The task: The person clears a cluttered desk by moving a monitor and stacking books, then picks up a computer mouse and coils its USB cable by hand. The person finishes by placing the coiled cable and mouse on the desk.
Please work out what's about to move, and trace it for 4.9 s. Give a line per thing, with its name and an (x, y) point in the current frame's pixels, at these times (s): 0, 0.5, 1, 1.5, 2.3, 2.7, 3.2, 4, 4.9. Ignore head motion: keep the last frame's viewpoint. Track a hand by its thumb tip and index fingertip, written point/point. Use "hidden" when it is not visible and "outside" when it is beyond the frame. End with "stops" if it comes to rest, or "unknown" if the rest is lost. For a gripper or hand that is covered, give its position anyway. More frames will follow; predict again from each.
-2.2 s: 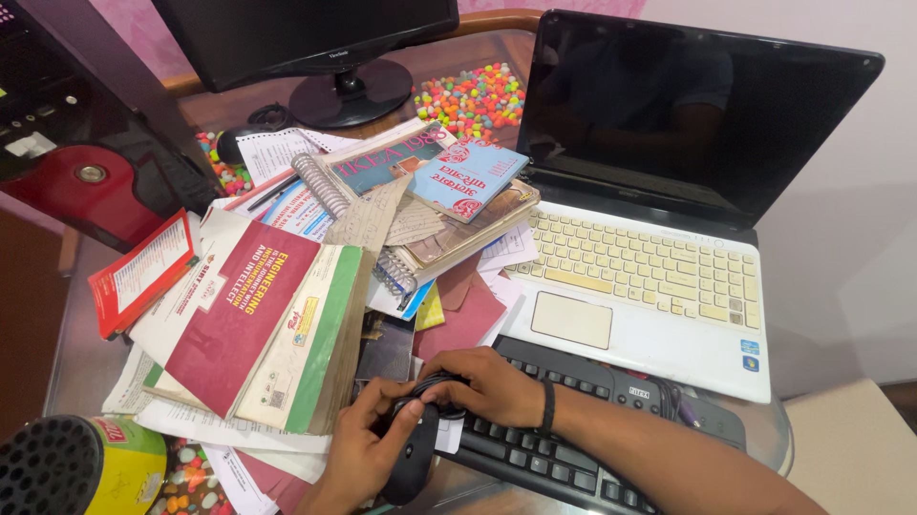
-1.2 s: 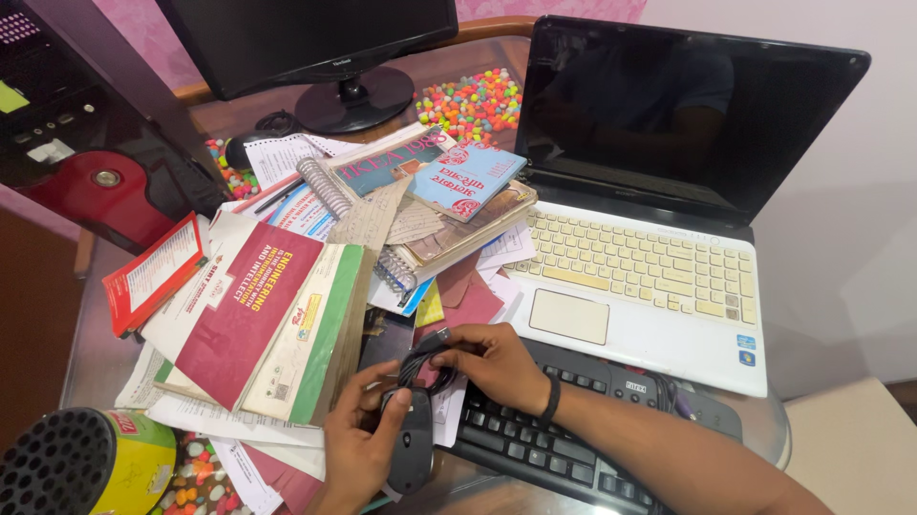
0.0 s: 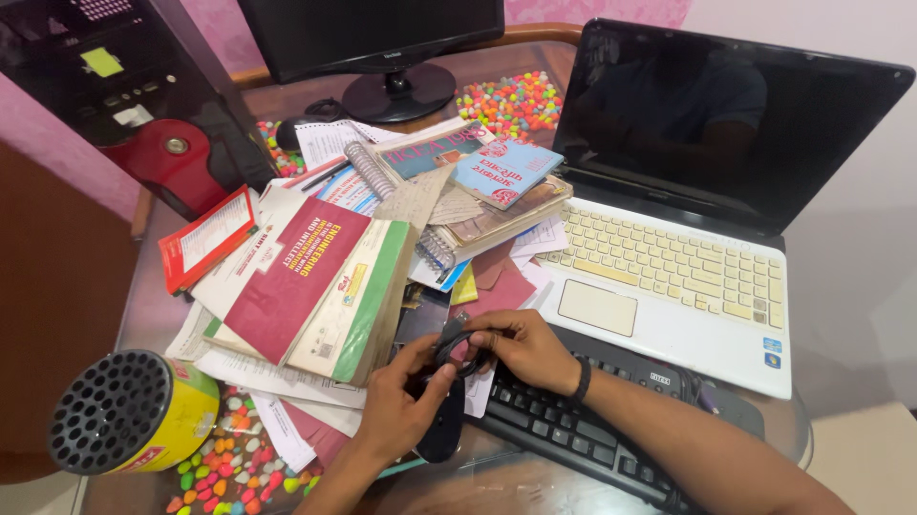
black wired computer mouse with USB cable: (444, 412) (448, 418) (448, 418) (457, 425) (460, 437) (459, 448) (458, 436) (464, 438) (451, 433)
left hand: (449, 369)/(442, 338) (441, 361)/(438, 353) (424, 352)/(423, 342) (431, 355)/(429, 344) (421, 362)/(417, 350) (413, 360)/(408, 347) (428, 361)/(424, 351) (428, 359)/(421, 351) (446, 374)/(434, 360)
right hand: (476, 336)/(461, 332) (479, 344)/(462, 339) (481, 343)/(458, 340) (478, 354)/(457, 353) (475, 360)/(451, 358) (480, 364)/(450, 365) (474, 365)/(451, 365) (467, 366)/(452, 364) (480, 344)/(465, 340)

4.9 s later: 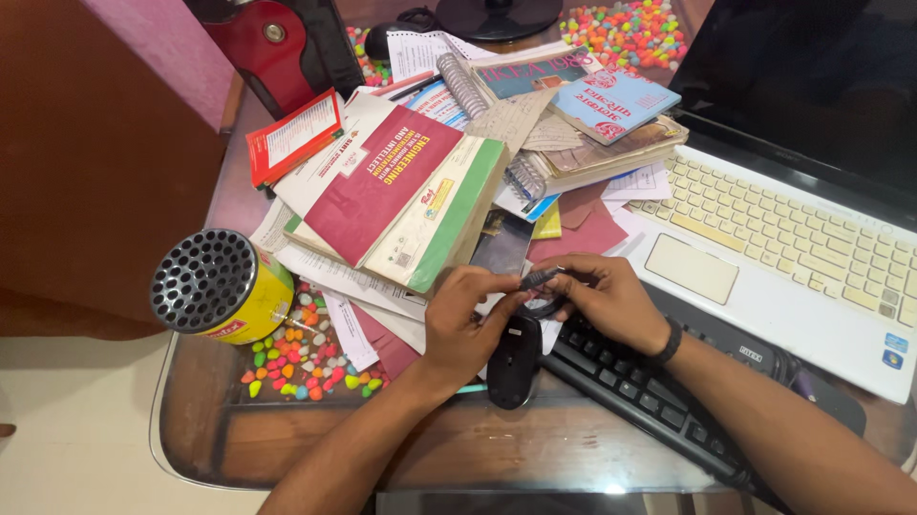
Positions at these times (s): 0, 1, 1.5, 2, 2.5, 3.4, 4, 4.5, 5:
left hand: (522, 295)/(515, 278) (527, 305)/(533, 297) (521, 299)/(527, 289) (519, 303)/(515, 296) (507, 294)/(505, 277) (497, 313)/(522, 289) (515, 313)/(540, 292) (527, 301)/(520, 286) (509, 298)/(509, 274)
right hand: (553, 276)/(536, 270) (545, 281)/(532, 269) (541, 286)/(525, 273) (536, 296)/(515, 280) (541, 288)/(523, 274) (543, 298)/(525, 282) (539, 298)/(526, 283) (541, 303)/(528, 285) (555, 295)/(536, 281)

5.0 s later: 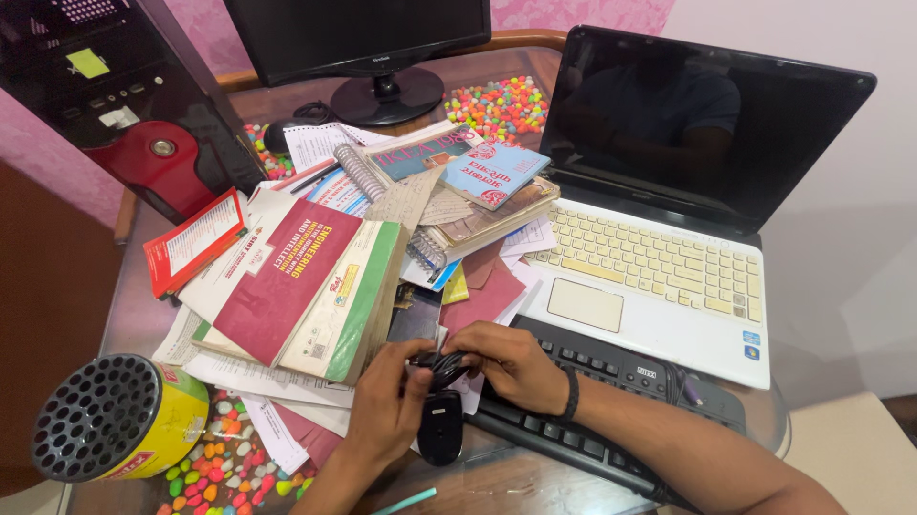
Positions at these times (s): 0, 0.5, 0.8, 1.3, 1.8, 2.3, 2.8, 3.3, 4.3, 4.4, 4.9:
left hand: (427, 368)/(425, 344) (409, 348)/(399, 334) (407, 351)/(402, 339) (408, 352)/(407, 340) (426, 358)/(416, 346) (438, 366)/(435, 350) (432, 362)/(430, 341) (427, 364)/(429, 356) stops
right hand: (471, 356)/(449, 347) (466, 356)/(448, 345) (464, 362)/(445, 350) (462, 365)/(444, 350) (466, 359)/(453, 347) (471, 342)/(458, 330) (462, 346)/(452, 336) stops

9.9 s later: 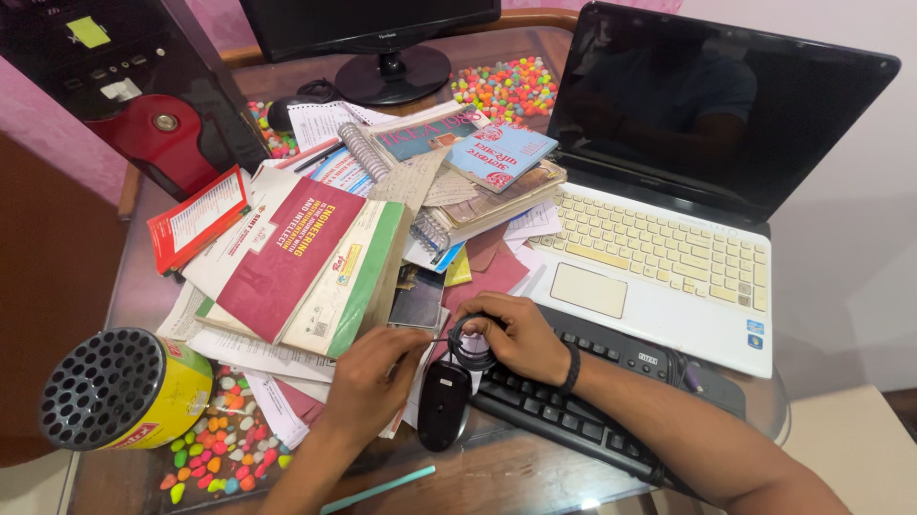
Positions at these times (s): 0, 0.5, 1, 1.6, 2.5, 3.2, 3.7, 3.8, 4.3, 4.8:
left hand: (421, 347)/(425, 338) (399, 405)/(401, 388) (425, 391)/(420, 373) (432, 376)/(426, 362) (402, 378)/(388, 376) (416, 326)/(403, 312) (422, 325)/(404, 310) (423, 327)/(406, 313) (443, 339)/(436, 308) (436, 333)/(426, 316)

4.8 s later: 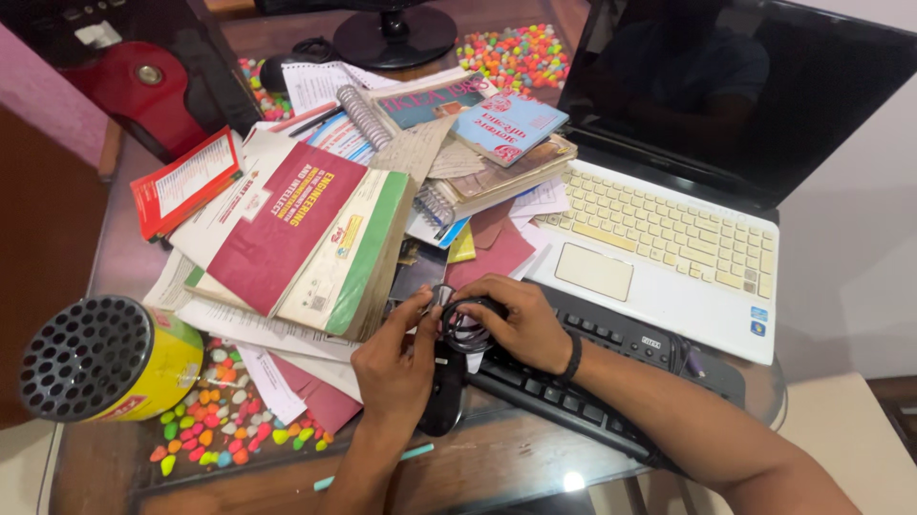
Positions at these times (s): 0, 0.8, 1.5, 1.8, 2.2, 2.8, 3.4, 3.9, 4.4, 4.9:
black wired computer mouse with USB cable: (446, 388) (443, 386) (442, 385) (442, 386) (441, 385) (443, 388) (440, 384) (442, 384) (443, 385) (456, 363)
left hand: (434, 311)/(425, 293) (440, 316)/(441, 307) (447, 319)/(435, 284) (438, 315)/(435, 284) (442, 321)/(439, 288) (437, 326)/(436, 294) (451, 340)/(438, 298) (453, 332)/(437, 308) (455, 329)/(444, 312) (456, 368)/(444, 323)
right hand: (466, 310)/(461, 297) (464, 311)/(460, 296) (463, 310)/(457, 295) (463, 311)/(457, 294) (463, 312)/(457, 295) (463, 311)/(458, 296) (466, 300)/(460, 290) (466, 300)/(460, 289) (468, 299)/(460, 290) (486, 274)/(475, 269)

